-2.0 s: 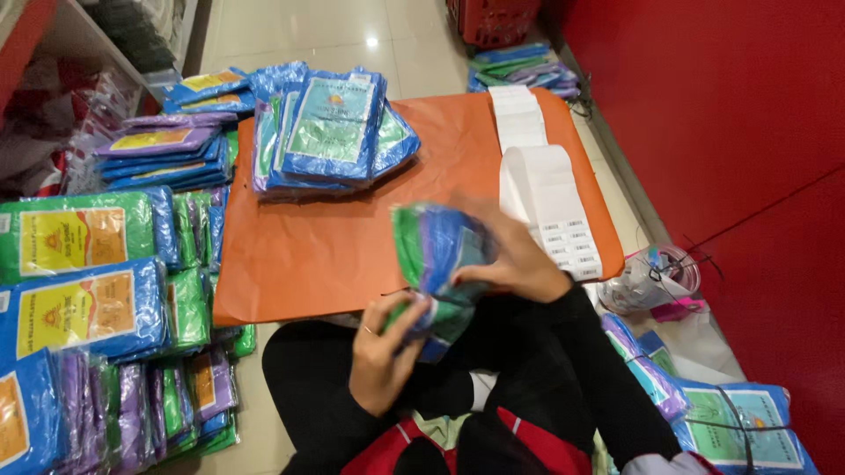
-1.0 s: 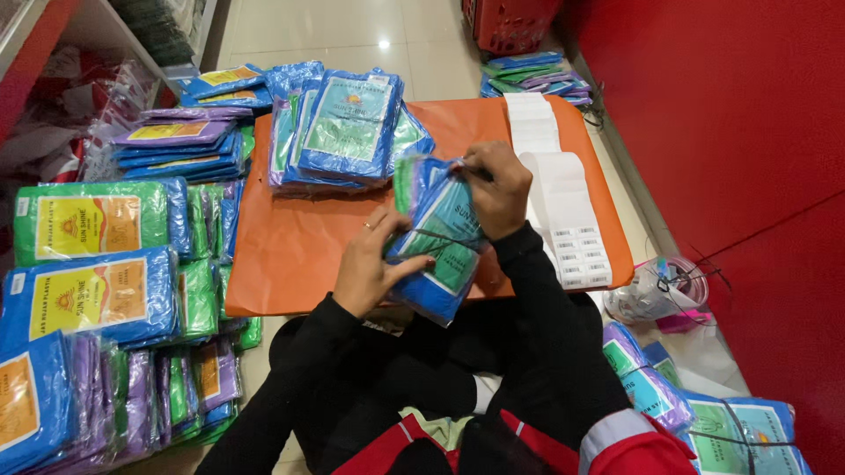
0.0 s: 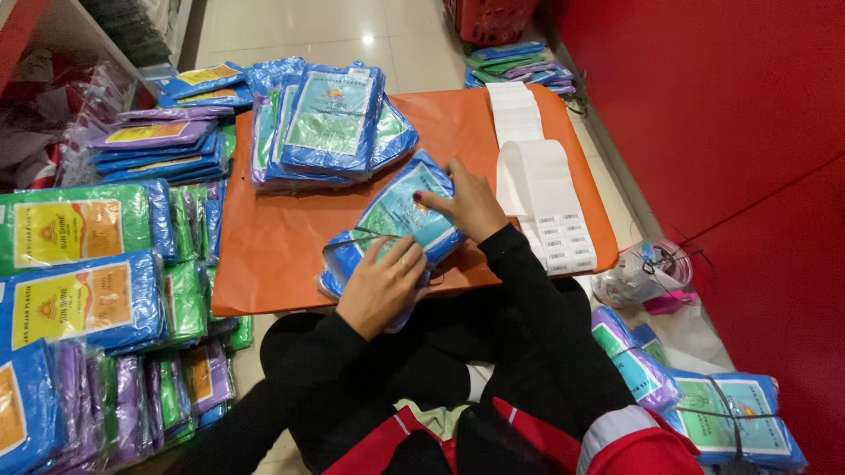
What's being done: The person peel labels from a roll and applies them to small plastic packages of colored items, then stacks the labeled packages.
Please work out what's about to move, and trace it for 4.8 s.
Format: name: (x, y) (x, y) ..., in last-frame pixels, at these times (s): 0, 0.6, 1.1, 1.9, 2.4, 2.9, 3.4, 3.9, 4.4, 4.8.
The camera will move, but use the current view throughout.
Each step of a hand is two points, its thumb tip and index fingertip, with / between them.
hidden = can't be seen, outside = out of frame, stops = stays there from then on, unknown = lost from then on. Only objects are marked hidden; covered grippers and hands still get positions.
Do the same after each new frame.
bundle of green and purple packets: (389, 240) (393, 265) (393, 274) (399, 276) (365, 282) (373, 283) (358, 290) (410, 228) (404, 245) (388, 251)
blue plastic packet: (396, 222) (418, 219) (421, 232) (417, 204) (487, 168) (470, 229) stops
blue plastic packet: hidden hidden hidden (403, 299) (368, 277) (374, 279) (375, 298) (411, 230) (406, 244) (408, 236)
black tie string: (363, 237) (357, 245) (391, 289) (414, 258) (377, 264) (369, 296) (376, 265) (386, 225) (398, 218) (406, 243)
left hand: (427, 288)/(424, 256) (410, 302)/(397, 295) (369, 239)/(382, 216) (375, 251)/(369, 255) (343, 257)/(336, 249) (367, 316)/(330, 300) (329, 372)/(310, 322) (375, 276)/(361, 249) (353, 250)/(352, 235) (374, 254)/(353, 242)
right hand: (416, 197)/(443, 181) (424, 174)/(441, 167) (433, 178)/(447, 172) (414, 143)/(429, 144) (509, 101)/(514, 101) (369, 224)/(370, 204) (393, 273)/(378, 247) (455, 191)/(452, 186) (460, 242)/(459, 228) (453, 271)/(439, 270)

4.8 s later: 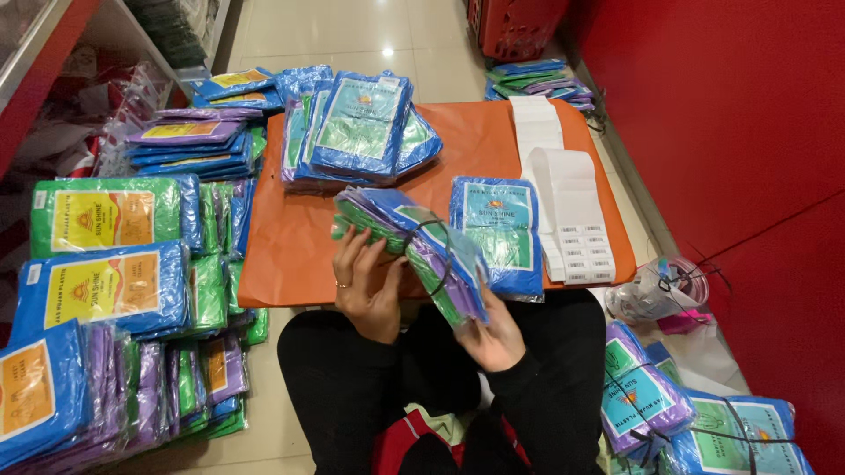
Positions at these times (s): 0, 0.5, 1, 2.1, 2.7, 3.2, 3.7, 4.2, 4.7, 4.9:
bundle of green and purple packets: (416, 251) (438, 246) (444, 251) (452, 264) (435, 250) (430, 255) (430, 256) (425, 253) (445, 255) (440, 280)
black tie string: (433, 244) (444, 236) (447, 248) (455, 242) (433, 233) (421, 245) (428, 243) (420, 246) (445, 237) (444, 247)
left hand: (404, 252)/(385, 239) (411, 216)/(411, 214) (409, 249)/(416, 244) (430, 237)/(428, 228) (409, 246)/(402, 240) (433, 300)/(419, 275) (408, 281)/(418, 268) (413, 292)/(403, 264) (378, 262)/(337, 229) (401, 268)/(377, 238)
right hand: (476, 274)/(463, 272) (459, 316)/(440, 298) (454, 323)/(530, 279) (482, 258)/(503, 240) (461, 275)/(512, 240) (458, 266)/(472, 246) (451, 291)/(455, 275) (434, 288)/(447, 268) (481, 311)/(468, 305) (474, 325)/(428, 322)

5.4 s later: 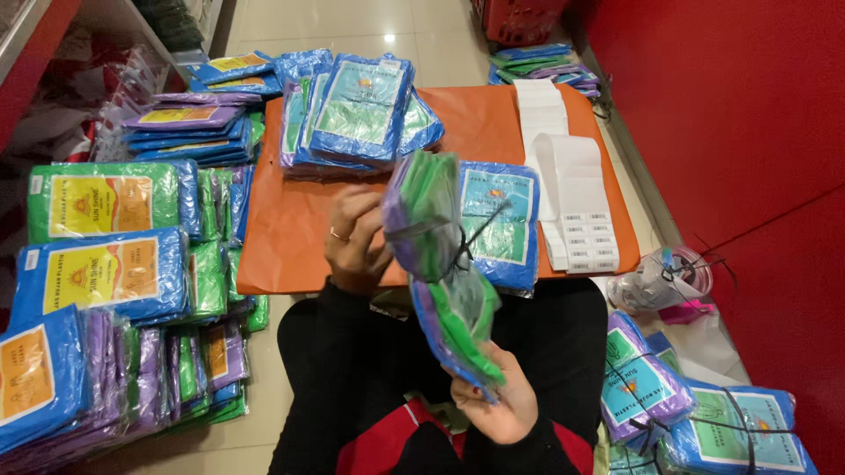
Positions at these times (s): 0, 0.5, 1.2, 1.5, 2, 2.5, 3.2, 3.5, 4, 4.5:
bundle of green and purple packets: (442, 268) (430, 237) (432, 236) (432, 246) (443, 223) (430, 255) (436, 274) (434, 279) (433, 243) (442, 213)
blue plastic packet: hidden (453, 227) (453, 236) (448, 244) (455, 213) (446, 249) (440, 273) (437, 280) (444, 232) hidden
black tie string: (456, 248) (437, 224) (432, 219) (423, 220) (427, 205) (407, 210) (407, 220) (405, 225) (394, 194) (380, 172)
left hand: (397, 226)/(392, 209) (376, 228)/(365, 213) (410, 219)/(407, 213) (378, 203)/(382, 204) (428, 227)/(396, 201) (369, 229)/(371, 186) (388, 261)/(383, 238) (370, 241)/(369, 227) (377, 222)/(363, 193) (380, 182)/(368, 155)
right hand: (471, 344)/(456, 339) (483, 285)/(494, 251) (450, 282)/(442, 249) (465, 288)/(446, 264) (469, 262)/(472, 226) (468, 311)/(447, 267) (435, 309)/(419, 299) (434, 309)/(418, 307) (467, 265)/(456, 244) (469, 231)/(468, 217)

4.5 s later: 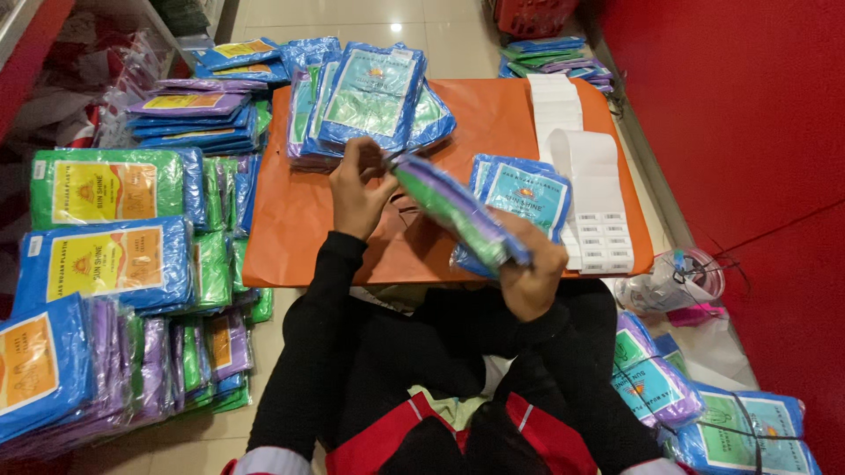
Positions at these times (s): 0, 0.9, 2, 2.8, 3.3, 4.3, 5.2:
bundle of green and purple packets: (458, 211) (479, 194) (509, 246) (509, 207) (500, 207) stops
black tie string: (393, 165) (440, 151) (403, 184) (431, 189) (718, 248) hidden hidden
white barcode label strip: (589, 198) (589, 198) (589, 198) (589, 198) (589, 198) (604, 188) (616, 200)
left hand: (393, 175)/(381, 148) (415, 203)/(388, 173) (365, 193)/(373, 158) (399, 202)/(399, 164) (547, 306)/(562, 258) (586, 304)/(583, 292) (660, 185)/(638, 180)
right hand: (485, 229)/(485, 215) (521, 208)/(539, 200) (569, 239)/(555, 230) (472, 281)/(475, 216) (689, 228)/(685, 221) (650, 212)/(668, 182) (672, 219)/(682, 192)

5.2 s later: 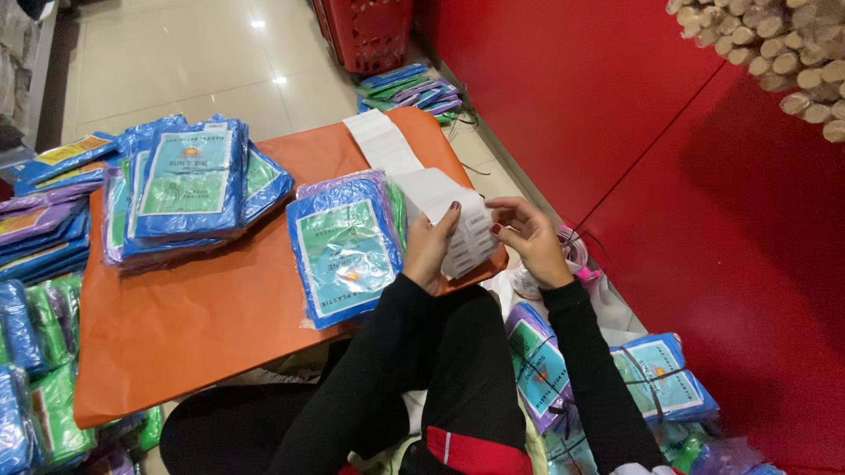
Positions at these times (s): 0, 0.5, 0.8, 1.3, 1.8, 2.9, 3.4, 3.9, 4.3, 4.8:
blue plastic packet: (345, 251) (345, 251) (345, 251) (345, 251) (345, 251) (341, 244) (373, 264) stops
white barcode label strip: (452, 218) (461, 220) (461, 215) (453, 211) (458, 205) (423, 194) stops
left hand: (462, 202)/(455, 198) (468, 192)/(471, 187) (469, 191)/(468, 191) (461, 190)/(463, 188) (465, 191)/(464, 187) (326, 209)/(341, 176) (406, 287)/(394, 251) (409, 283)/(394, 248) (409, 284)/(392, 253) (331, 286)/(293, 269)
right hand: (489, 227)/(490, 200) (499, 216)/(495, 206) (500, 216)/(498, 213) (492, 215)/(491, 215) (494, 218)/(496, 217) (358, 247)/(356, 176) (316, 209)/(310, 203) (320, 212)/(298, 192) (330, 219)/(318, 194) (346, 253)/(357, 213)

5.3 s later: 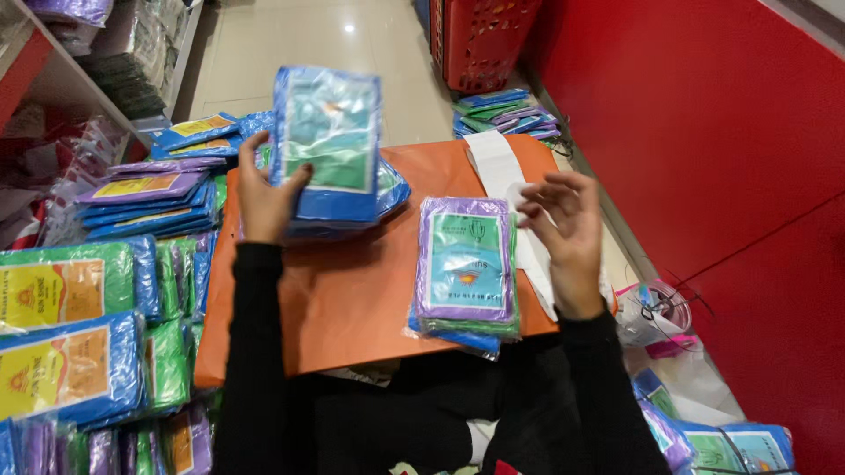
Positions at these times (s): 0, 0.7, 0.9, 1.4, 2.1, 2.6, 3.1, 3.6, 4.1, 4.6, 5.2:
blue plastic packet: (327, 145) (317, 168) stops
purple plastic packet: (465, 260) (465, 260) (465, 260) (465, 260) (532, 270) (512, 293) (433, 278) (427, 272) (440, 278) (440, 276) (456, 301)
white barcode label strip: (531, 224) (560, 250) (561, 256) (566, 251) (567, 253) (563, 244) stops
left hand: (309, 162)/(263, 126) (546, 341)/(531, 301) (576, 294)/(530, 261) (604, 262)/(585, 247) (526, 290)/(502, 247) (449, 321)/(469, 303) (419, 275)/(379, 238) (417, 275)/(375, 240) (419, 282)/(365, 241) (420, 279)/(365, 240) (430, 292)/(376, 251)
right hand: (526, 209)/(552, 175) (582, 303)/(614, 264) (605, 308)/(612, 275) (609, 280)/(619, 273) (606, 326)/(613, 336) (522, 247)/(518, 241) (389, 247)/(384, 248) (395, 263)/(382, 244) (392, 247)/(388, 226) (393, 276)/(380, 245) (391, 250)/(383, 249)

